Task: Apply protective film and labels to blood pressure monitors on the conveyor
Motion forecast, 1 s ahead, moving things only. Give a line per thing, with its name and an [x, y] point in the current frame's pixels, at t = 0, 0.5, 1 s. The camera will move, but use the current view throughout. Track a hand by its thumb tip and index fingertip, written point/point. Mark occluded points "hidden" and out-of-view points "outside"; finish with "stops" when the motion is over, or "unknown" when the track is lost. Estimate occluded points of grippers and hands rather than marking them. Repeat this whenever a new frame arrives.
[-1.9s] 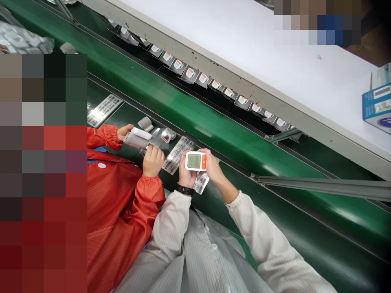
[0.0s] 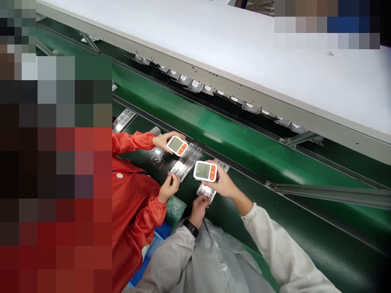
white and orange blood pressure monitor: [205, 171] [205, 176] [206, 179]
left hand: [171, 173]/[171, 174] [172, 173]/[173, 170] [162, 171]/[174, 166]
right hand: [202, 184]/[205, 164] [202, 189]/[204, 167] [203, 192]/[205, 170]

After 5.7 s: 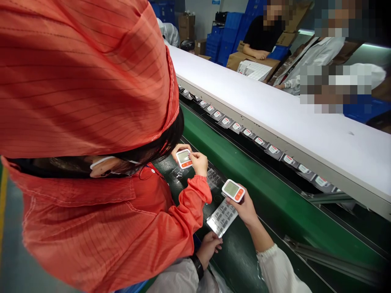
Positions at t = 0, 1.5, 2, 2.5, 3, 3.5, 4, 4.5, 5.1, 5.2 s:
white and orange blood pressure monitor: [233, 191] [235, 190] [235, 190] [234, 191] [232, 193] [232, 194] [229, 188] [233, 192] [235, 219] [233, 216]
right hand: [227, 198]/[234, 185] [229, 199]/[237, 183] [230, 200]/[237, 184] [229, 201]/[236, 185] [227, 202]/[234, 187] [226, 201]/[232, 186] [222, 196]/[230, 183] [227, 202]/[234, 185] [234, 230]/[242, 206] [236, 233]/[245, 207]

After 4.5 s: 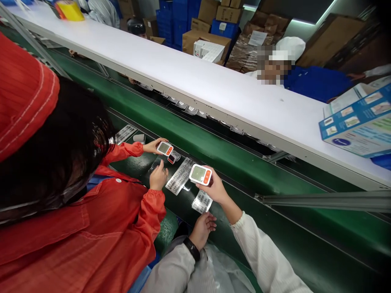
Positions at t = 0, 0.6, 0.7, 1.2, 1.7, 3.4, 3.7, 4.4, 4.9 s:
white and orange blood pressure monitor: [201, 175] [208, 198] [205, 196] [203, 191] [205, 194] [216, 211] [215, 207] [198, 175] [202, 177]
right hand: [197, 185]/[202, 168] [207, 208]/[212, 184] [209, 210]/[214, 185] [216, 210]/[215, 213] [213, 208]/[216, 190] [219, 226]/[228, 201] [215, 218]/[219, 196] [201, 174]/[200, 179] [201, 183]/[205, 172]

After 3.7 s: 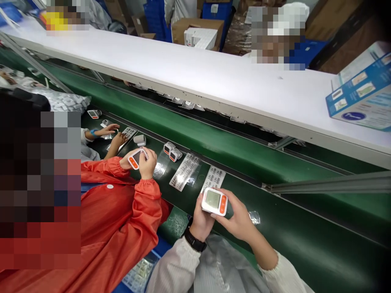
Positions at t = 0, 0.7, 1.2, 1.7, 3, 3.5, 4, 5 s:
white and orange blood pressure monitor: [214, 202] [198, 171] [202, 172] [217, 166] [177, 164] [182, 163] [206, 168] [219, 151]
left hand: [201, 192]/[212, 191] [163, 161]/[166, 160] [138, 149]/[151, 146] [138, 146]/[149, 146] [151, 149]/[156, 148] [141, 153]/[150, 151] [149, 158]/[156, 151] [163, 150]/[162, 149]
right hand: [214, 213]/[217, 190] [201, 169]/[201, 174] [201, 178]/[205, 167] [214, 172]/[218, 160] [179, 171]/[179, 157] [181, 171]/[185, 157] [164, 167]/[168, 161] [219, 159]/[221, 151]

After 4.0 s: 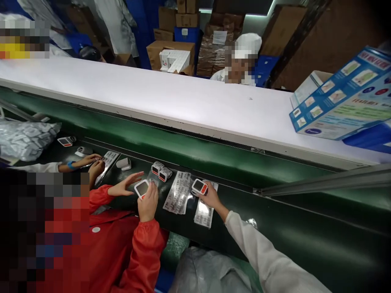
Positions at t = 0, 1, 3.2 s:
white and orange blood pressure monitor: [200, 187] [209, 163] [225, 202]
left hand: [137, 188]/[145, 178] [152, 174]/[151, 174] [186, 190]/[184, 187]
right hand: [156, 195]/[159, 186] [210, 172]/[210, 163] [228, 195]/[228, 196]

